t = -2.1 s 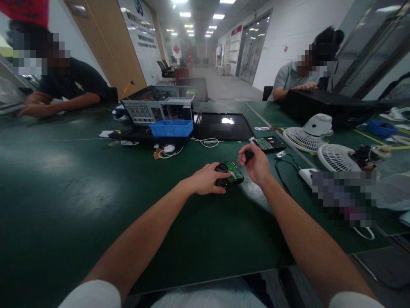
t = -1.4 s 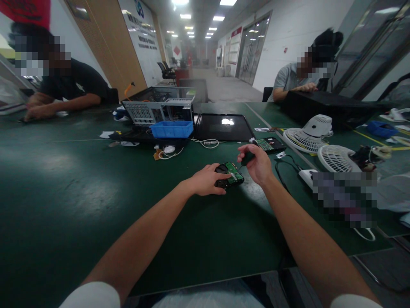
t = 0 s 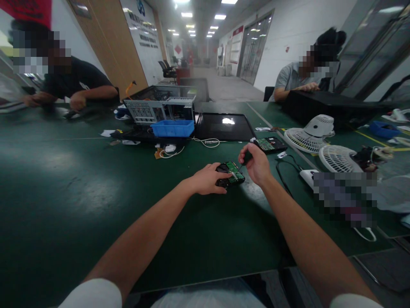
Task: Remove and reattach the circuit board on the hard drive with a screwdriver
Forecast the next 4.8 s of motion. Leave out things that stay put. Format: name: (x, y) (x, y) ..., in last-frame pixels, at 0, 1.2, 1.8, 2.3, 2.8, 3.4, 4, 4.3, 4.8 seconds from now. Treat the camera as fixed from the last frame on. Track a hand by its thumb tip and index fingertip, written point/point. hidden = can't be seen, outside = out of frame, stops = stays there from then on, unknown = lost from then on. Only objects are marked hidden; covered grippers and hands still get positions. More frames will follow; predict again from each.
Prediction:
right hand: (249, 142)/(245, 151) (259, 137)/(252, 156) (252, 142)/(247, 150) (252, 141)/(244, 150) (249, 145)/(244, 152) (249, 142)/(245, 152) (261, 138)/(248, 153) (255, 140)/(247, 152) (254, 142)/(240, 152)

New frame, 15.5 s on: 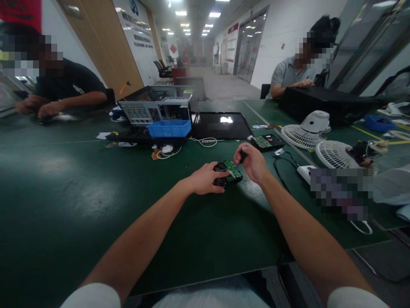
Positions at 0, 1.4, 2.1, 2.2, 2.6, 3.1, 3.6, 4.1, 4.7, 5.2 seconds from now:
left hand: (225, 192)/(230, 173) (226, 170)/(230, 172) (225, 194)/(230, 172) stops

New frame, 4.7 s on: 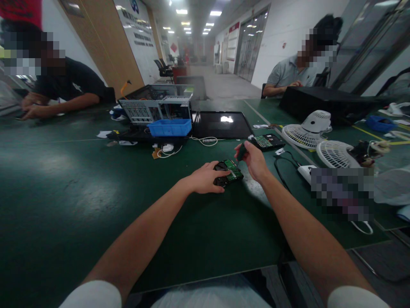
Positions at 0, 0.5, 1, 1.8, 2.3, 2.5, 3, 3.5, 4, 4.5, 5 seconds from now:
right hand: (247, 141)/(238, 149) (247, 140)/(238, 148) (246, 141)/(238, 148) (251, 141)/(247, 143) (252, 141)/(247, 144) (250, 142)/(244, 146) (248, 142)/(239, 148) (249, 141)/(240, 147) (250, 140)/(242, 147) (250, 140)/(245, 141) (249, 141)/(248, 143)

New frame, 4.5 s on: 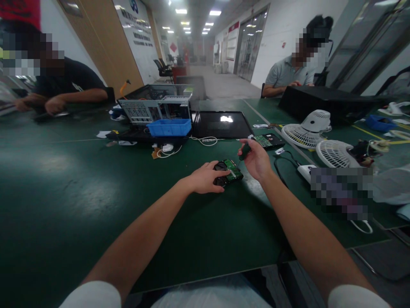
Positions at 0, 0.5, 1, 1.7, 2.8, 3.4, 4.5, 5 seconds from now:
screwdriver with dark green and black handle: (245, 152) (246, 152) (248, 152) (245, 153) (243, 153) (243, 156) (259, 149) (255, 149)
left hand: (224, 192)/(231, 172) (224, 192)/(230, 172) (224, 192)/(231, 171) (224, 191)/(231, 172) (224, 192)/(231, 172) (224, 192)/(231, 171) (184, 166)/(185, 164) (187, 165)/(186, 166)
right hand: (250, 139)/(245, 140) (250, 140)/(248, 142) (251, 141)/(247, 145) (248, 142)/(243, 144) (249, 141)/(239, 145) (248, 140)/(244, 146) (249, 140)/(253, 145) (245, 144)/(249, 147)

